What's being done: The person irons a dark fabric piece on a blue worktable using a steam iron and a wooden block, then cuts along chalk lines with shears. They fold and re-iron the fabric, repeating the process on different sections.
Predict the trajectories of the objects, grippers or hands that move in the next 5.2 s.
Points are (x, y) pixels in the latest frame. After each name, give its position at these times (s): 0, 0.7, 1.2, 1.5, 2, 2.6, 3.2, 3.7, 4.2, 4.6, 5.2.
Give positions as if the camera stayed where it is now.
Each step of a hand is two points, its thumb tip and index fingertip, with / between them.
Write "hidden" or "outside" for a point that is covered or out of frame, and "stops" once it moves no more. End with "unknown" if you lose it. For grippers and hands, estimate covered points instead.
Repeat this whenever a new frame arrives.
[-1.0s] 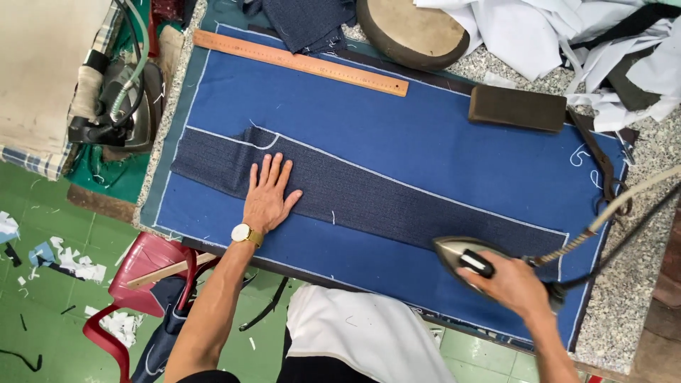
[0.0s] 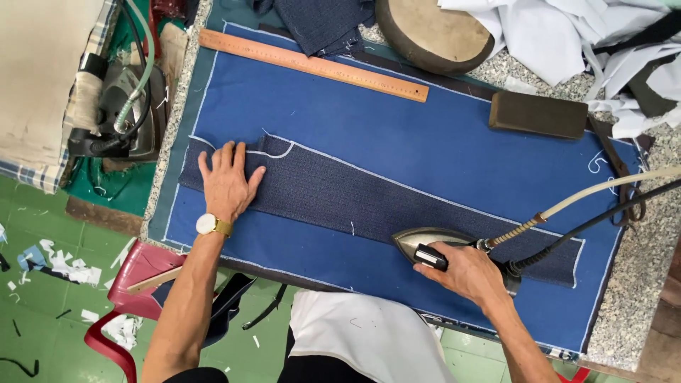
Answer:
steam iron with black handle: (451, 257) (435, 251) (413, 244) (429, 255) (361, 229) (327, 217) (448, 253) (585, 300) (585, 298) (525, 279) (403, 246)
dark wooden block: (538, 115) (538, 115) (538, 115) (538, 115) (538, 115) (538, 115) (538, 115) (549, 118) (506, 144) (391, 241) (305, 209)
left hand: (264, 167)/(243, 145) (275, 171)/(273, 152) (294, 195)/(286, 168) (281, 226)/(273, 200) (279, 226)/(270, 198) (260, 203)/(261, 180) (419, 161)/(418, 134) (523, 145)/(536, 98) (483, 172)/(488, 125) (365, 253)/(384, 216) (284, 231)/(285, 186)
right hand: (424, 272)/(428, 255) (407, 264)/(410, 249) (380, 256)/(388, 244) (398, 263)/(407, 250) (326, 244)/(335, 226) (282, 232)/(301, 220) (401, 257)/(413, 250) (545, 294)/(550, 297) (550, 297)/(550, 288) (483, 284)/(490, 277) (359, 264)/(381, 258)

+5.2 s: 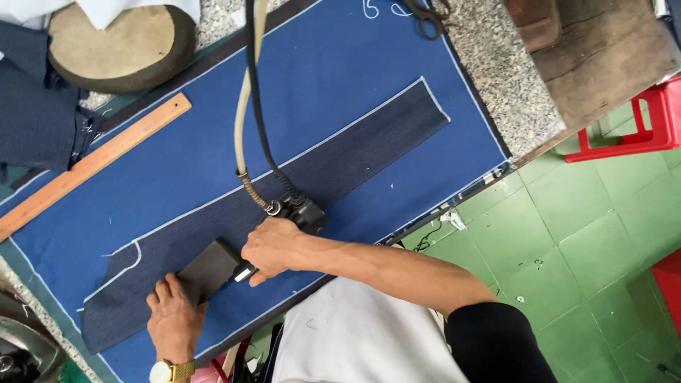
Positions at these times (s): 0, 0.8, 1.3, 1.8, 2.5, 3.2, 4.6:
steam iron with black handle: (279, 234) (397, 158) (425, 136) (429, 125) (406, 144) (262, 238) (409, 150)
dark wooden block: (205, 272) (202, 275) (239, 257) (327, 199) (327, 199) (145, 343) (261, 240)
left hand: (206, 303)/(168, 275) (204, 304)/(167, 277) (236, 291)/(209, 260) (318, 229)/(295, 192) (317, 233)/(294, 194) (166, 355)/(162, 336) (259, 272)/(232, 236)
right hand: (252, 286)/(271, 260) (365, 204)/(386, 179) (399, 177)/(402, 161) (412, 164)/(412, 146) (392, 187)/(393, 171) (240, 286)/(244, 264) (382, 187)/(387, 165)

